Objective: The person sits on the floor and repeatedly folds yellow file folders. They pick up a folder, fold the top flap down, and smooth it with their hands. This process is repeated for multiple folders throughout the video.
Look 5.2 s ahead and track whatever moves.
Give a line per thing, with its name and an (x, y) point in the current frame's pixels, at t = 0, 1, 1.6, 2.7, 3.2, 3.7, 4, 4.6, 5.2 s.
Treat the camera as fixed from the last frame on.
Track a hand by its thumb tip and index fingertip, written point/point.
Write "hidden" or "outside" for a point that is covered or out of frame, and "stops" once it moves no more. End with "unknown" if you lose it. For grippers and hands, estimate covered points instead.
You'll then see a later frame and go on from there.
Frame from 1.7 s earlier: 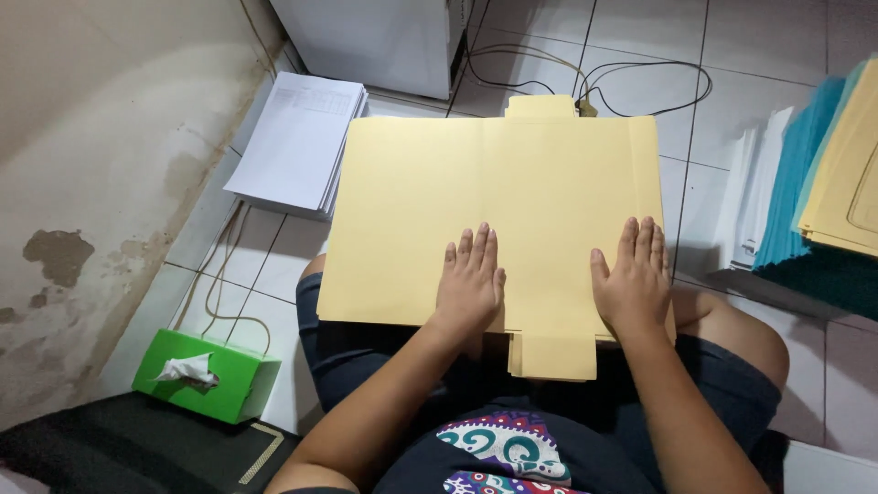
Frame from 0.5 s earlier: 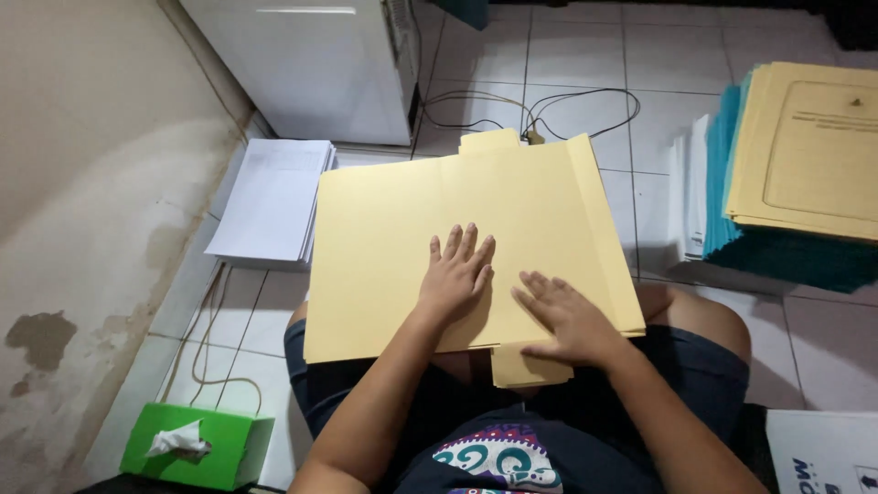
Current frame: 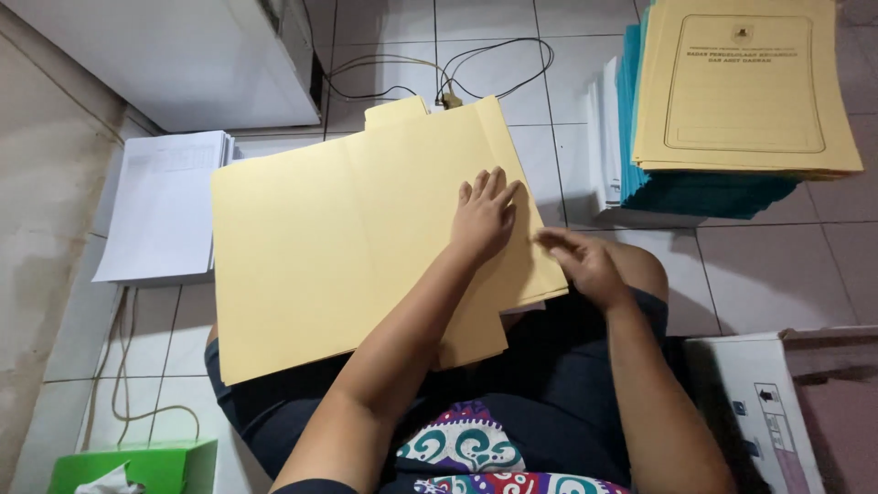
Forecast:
yellow file folder: (744, 85) (750, 89) (752, 78) (438, 220) (437, 219) (439, 218) (436, 221) (428, 224) (424, 226)
left hand: (516, 208)/(518, 184) (565, 187)/(558, 181) (579, 182)/(577, 181) (362, 258)/(355, 228) (374, 269)/(363, 231) (375, 273)/(364, 231) (377, 275)/(363, 232) stops
right hand: (549, 253)/(535, 233) (652, 160)/(674, 133) (676, 139)/(671, 143) (530, 251)/(527, 212) (534, 255)/(531, 218) (534, 258)/(532, 220) (532, 259)/(530, 221) (524, 259)/(525, 222) (509, 254)/(518, 228)

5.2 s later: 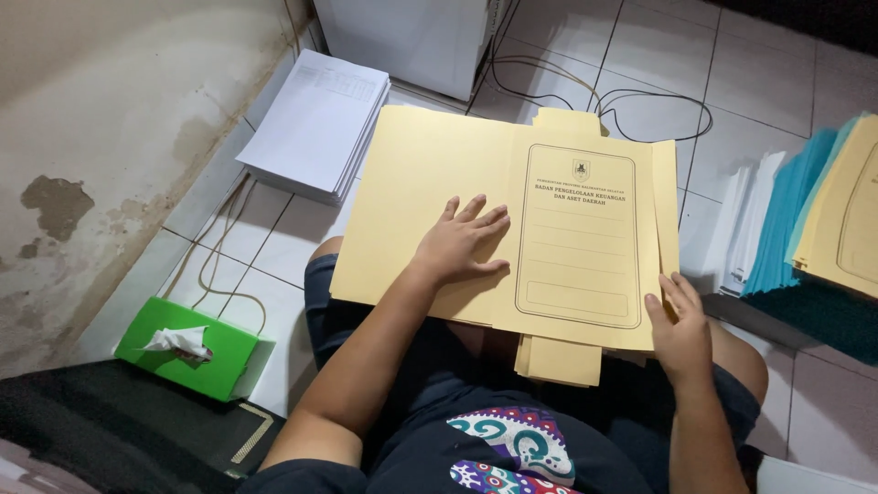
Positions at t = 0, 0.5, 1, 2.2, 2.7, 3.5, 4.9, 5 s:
yellow file folder: (579, 237) (581, 212) (533, 228) (516, 228) (505, 227) (507, 228) (515, 229) (516, 224)
left hand: (507, 268)/(509, 221) (504, 254)/(511, 216) (339, 204)/(393, 156) (538, 182)/(533, 151) (552, 189)/(540, 153) (556, 186)/(539, 150) stops
right hand: (648, 297)/(662, 276) (568, 255)/(557, 226) (492, 285)/(501, 245) (600, 246)/(630, 225) (635, 216)/(651, 191) (635, 229)/(648, 199) (605, 204)/(624, 173) (585, 252)/(606, 207)

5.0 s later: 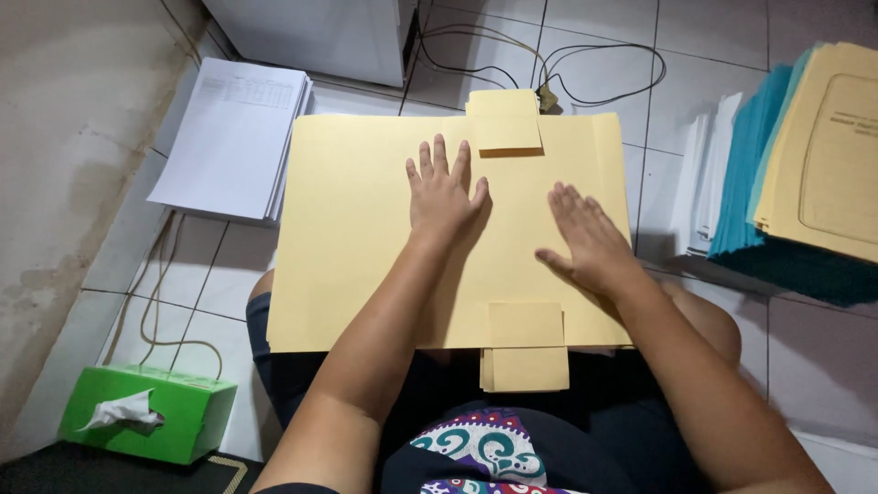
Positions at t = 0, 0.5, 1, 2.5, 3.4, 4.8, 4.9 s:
yellow file folder: (456, 231) (456, 237) (461, 233) (456, 239) (457, 235) (439, 252) (439, 252)
yellow file folder: (827, 151) (827, 151) (827, 151) (827, 151) (827, 151) (614, 235) (610, 219)
left hand: (485, 182)/(465, 145) (484, 192)/(467, 155) (460, 188)/(453, 153) (480, 295)/(471, 253) (523, 222)/(519, 186) (572, 292)/(600, 256) (558, 287)/(577, 253)
right hand: (532, 252)/(549, 197) (523, 371)/(516, 285) (481, 197)/(509, 163) (564, 232)/(592, 202) (566, 233)/(591, 202) (632, 338)/(650, 302) (663, 322)/(723, 298)

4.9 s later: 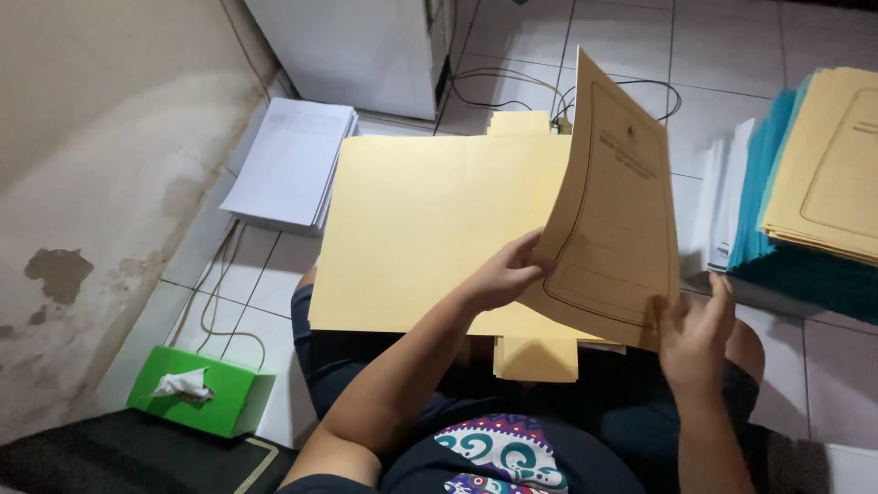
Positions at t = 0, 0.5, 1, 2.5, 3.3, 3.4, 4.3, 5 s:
yellow file folder: (610, 213) (546, 233) (548, 232) (510, 207) (484, 234) (481, 233) (480, 231) (487, 229)
left hand: (555, 262)/(574, 234) (456, 246)/(452, 218) (471, 274)/(466, 225) (465, 257)/(471, 225) (455, 194)/(453, 166) (451, 195)/(450, 169) (461, 191)/(451, 170) (485, 195)/(468, 172)
right hand: (659, 302)/(714, 277) (605, 278)/(615, 245) (604, 280)/(620, 244) (454, 258)/(459, 224) (460, 283)/(462, 245) (460, 265)/(461, 229) (536, 297)/(550, 302) (501, 283)/(517, 248)

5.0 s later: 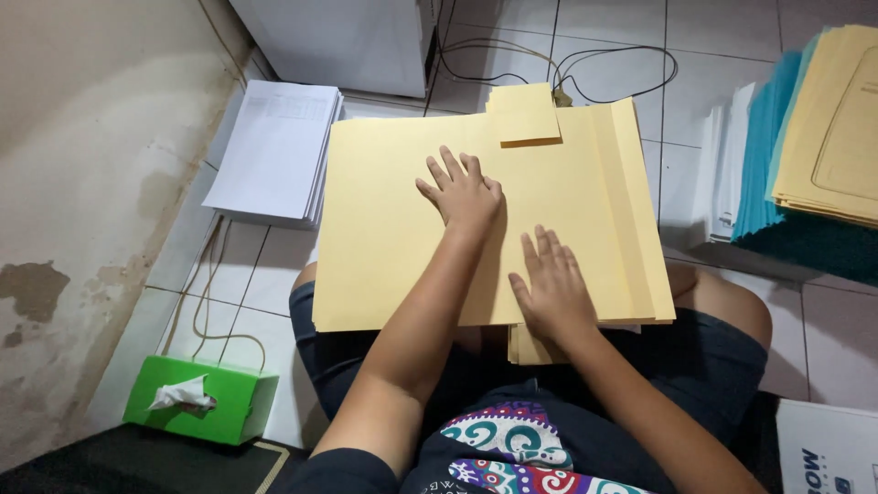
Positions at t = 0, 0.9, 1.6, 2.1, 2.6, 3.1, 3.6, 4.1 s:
left hand: (486, 183)/(466, 159) (500, 184)/(476, 155) (494, 189)/(473, 160) (495, 184)/(474, 157) (494, 181)/(474, 155) (502, 296)/(489, 257) (495, 123)/(472, 100) (580, 305)/(583, 259)
right hand: (510, 277)/(524, 238) (594, 148)/(605, 123) (505, 186)/(516, 156) (495, 126)/(514, 115) (583, 192)/(607, 166) (589, 218)/(613, 189) (587, 223)/(612, 191) (598, 226)/(618, 194)

